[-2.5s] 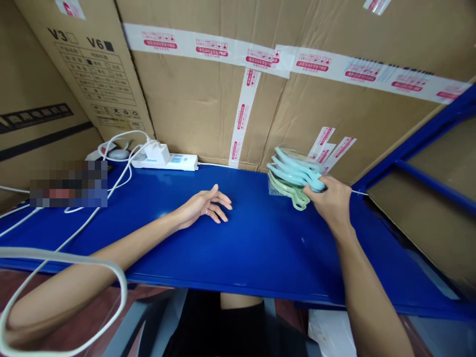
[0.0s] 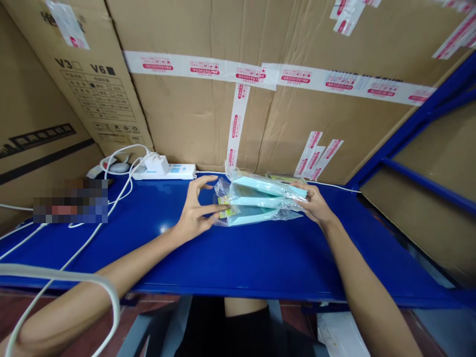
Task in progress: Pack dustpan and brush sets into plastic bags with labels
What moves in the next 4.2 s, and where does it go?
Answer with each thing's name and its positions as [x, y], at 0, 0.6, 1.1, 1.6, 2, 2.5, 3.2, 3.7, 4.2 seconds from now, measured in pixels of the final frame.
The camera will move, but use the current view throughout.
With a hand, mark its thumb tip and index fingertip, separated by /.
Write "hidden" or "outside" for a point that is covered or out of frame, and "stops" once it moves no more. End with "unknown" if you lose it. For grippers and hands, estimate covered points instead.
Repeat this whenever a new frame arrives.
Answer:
clear plastic bags: [254, 198] [254, 203] [254, 211] [252, 211] [252, 212] [258, 211] [253, 223] [251, 221] [252, 214]
yellow-green label cards: [225, 207] [229, 214] [236, 211] [234, 211] [236, 212] [231, 209] [237, 205] [233, 204] [229, 209]
light blue dustpan: [262, 185] [262, 189] [261, 195] [258, 195] [259, 196] [263, 195] [259, 206] [258, 205] [257, 200]
light blue dustpan: [257, 202] [257, 209] [257, 219] [253, 217] [254, 217] [260, 216] [254, 233] [253, 230] [254, 223]
light blue dustpan: [253, 217] [255, 224] [254, 235] [252, 233] [252, 234] [258, 232] [255, 246] [254, 244] [253, 237]
left hand: [224, 209]/[229, 207] [226, 215]/[229, 215] [224, 225]/[229, 221] [226, 223]/[232, 217] [225, 226]/[231, 223] [224, 215]/[226, 220] [227, 224]/[228, 228] [225, 219]/[223, 224] [221, 214]/[221, 221]
right hand: [291, 201]/[287, 193] [293, 203]/[300, 203] [289, 206]/[302, 207] [289, 207]/[300, 207] [289, 207]/[300, 207] [295, 208]/[295, 203] [290, 213]/[305, 210] stops

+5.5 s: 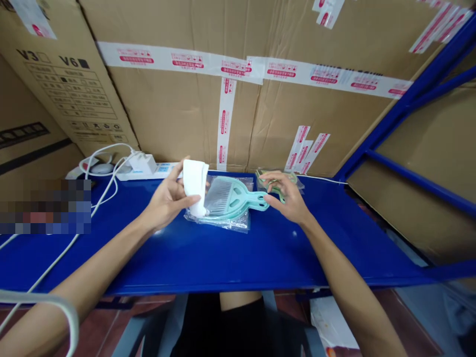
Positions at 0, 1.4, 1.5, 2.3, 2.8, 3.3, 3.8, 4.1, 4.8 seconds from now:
yellow-green label cards: [195, 185] [233, 206] [232, 206] [224, 237] [225, 236] [225, 235] [225, 234] [224, 233] [311, 235]
left hand: [202, 199]/[194, 159] [218, 207]/[223, 197] [216, 207]/[222, 198] [227, 240]/[233, 222] [223, 233]/[237, 215] [227, 225]/[232, 213] [229, 227]/[234, 217] [230, 225]/[230, 219] [219, 208]/[218, 207]
right hand: [262, 198]/[261, 181] [244, 203]/[248, 195] [245, 207]/[250, 200] [246, 238]/[246, 232] [246, 235]/[245, 233] [251, 234]/[248, 231] [241, 237]/[240, 233] [244, 239]/[240, 235] [306, 228]/[310, 225]

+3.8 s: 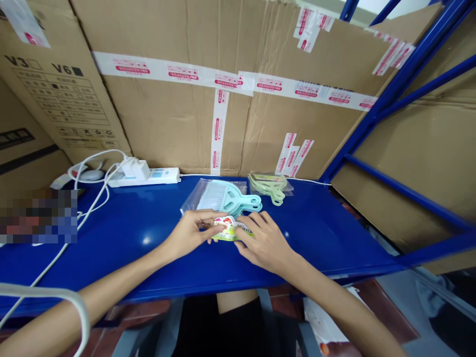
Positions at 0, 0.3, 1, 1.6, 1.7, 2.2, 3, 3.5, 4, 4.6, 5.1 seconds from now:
clear plastic bags: [212, 197] [212, 197] [212, 197] [209, 203] [208, 202] [201, 194] [200, 190] [202, 190] [204, 190] [209, 188] [218, 190]
yellow-green label cards: [227, 229] [226, 228] [300, 230] [296, 228] [297, 229] [297, 221] stops
light blue dustpan: [225, 197] [225, 197] [225, 197] [222, 199] [223, 199] [217, 193] [205, 187] [206, 188] [207, 187] [210, 186] [215, 189]
small light blue brush: [229, 197] [229, 197] [229, 197] [227, 199] [228, 199] [221, 193] [208, 187] [208, 188] [209, 187] [211, 186] [215, 187]
left hand: [226, 227]/[230, 218] [227, 225]/[227, 220] [216, 210]/[215, 209] [218, 225]/[226, 227] [219, 229]/[228, 229] [222, 222]/[224, 223] [205, 216]/[210, 219] [208, 221]/[212, 221] [208, 219]/[215, 213] [200, 216]/[204, 209] [197, 205]/[205, 208]
right hand: [238, 236]/[237, 232] [240, 238]/[236, 235] [296, 226]/[299, 223] [294, 224]/[295, 218] [292, 223]/[296, 219] [259, 195]/[244, 193] [238, 196]/[230, 196] [238, 199]/[233, 202] [232, 201]/[228, 199] [237, 202]/[231, 200] [240, 194]/[233, 193]

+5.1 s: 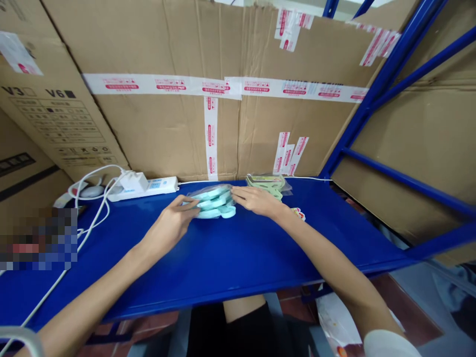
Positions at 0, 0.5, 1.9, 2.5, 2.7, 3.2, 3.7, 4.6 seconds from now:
clear plastic bags: [210, 197] [214, 202] [209, 207] [230, 215] [250, 219] [248, 159] [216, 195] [211, 192]
light blue dustpan: [211, 195] [213, 199] [209, 208] [227, 216] [235, 227] [236, 217] [233, 222] [233, 222]
light blue dustpan: [212, 204] [212, 212] [209, 219] [227, 226] [234, 234] [237, 235] [232, 240] [232, 240]
light blue dustpan: [212, 213] hidden hidden [223, 190] stops
small light blue brush: [211, 193] [213, 197] [208, 206] [227, 215] [236, 227] [237, 218] [232, 222] [232, 222]
left hand: [194, 213]/[203, 215] [195, 203]/[203, 199] [189, 197]/[193, 197] [225, 232]/[220, 190] [222, 236]/[228, 203] [234, 255]/[240, 219] [190, 192]/[209, 194] [197, 197]/[195, 192]
right hand: [238, 198]/[230, 198] [241, 189]/[237, 193] [224, 206]/[216, 191] [253, 198]/[250, 202] [280, 203]/[277, 212] [273, 159]/[283, 155] [244, 198]/[243, 206] [243, 185]/[238, 176]

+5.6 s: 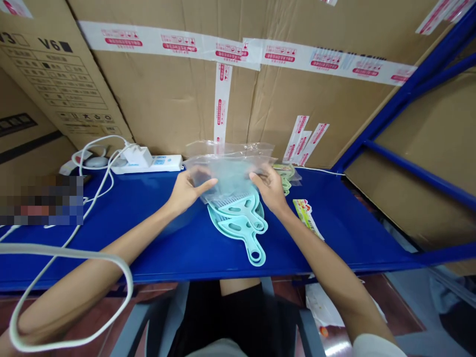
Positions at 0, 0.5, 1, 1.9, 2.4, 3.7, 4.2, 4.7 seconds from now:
clear plastic bags: [229, 172] [220, 167] [185, 180] [136, 198] [133, 196] [146, 194] hidden hidden
left hand: [219, 183]/[210, 175] [208, 174]/[202, 169] unknown
right hand: [248, 173]/[251, 171] [249, 172]/[251, 170] [249, 174]/[250, 171] [246, 184]/[242, 184] [244, 188]/[238, 188] [246, 186]/[239, 187] [269, 205]/[260, 203] [288, 232]/[277, 231]

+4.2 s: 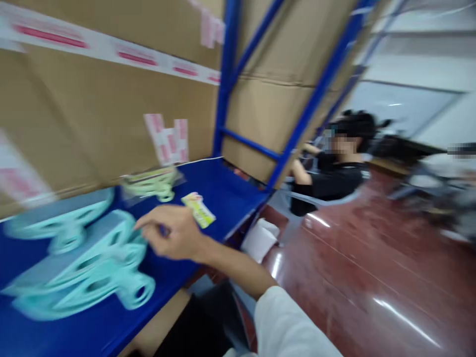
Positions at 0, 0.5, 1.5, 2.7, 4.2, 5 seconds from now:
light blue dustpan: [86, 253] [86, 253] [86, 253] [120, 218] [137, 212] [137, 212]
small light blue brush: [88, 254] [88, 254] [88, 254] [116, 216] hidden [59, 274]
small light blue brush: [63, 220] [63, 220] [63, 220] [63, 220] hidden [58, 284]
right hand: [145, 223]/[133, 226] [184, 233]/[171, 239] [179, 232]/[167, 241] [145, 227]/[150, 223] unknown

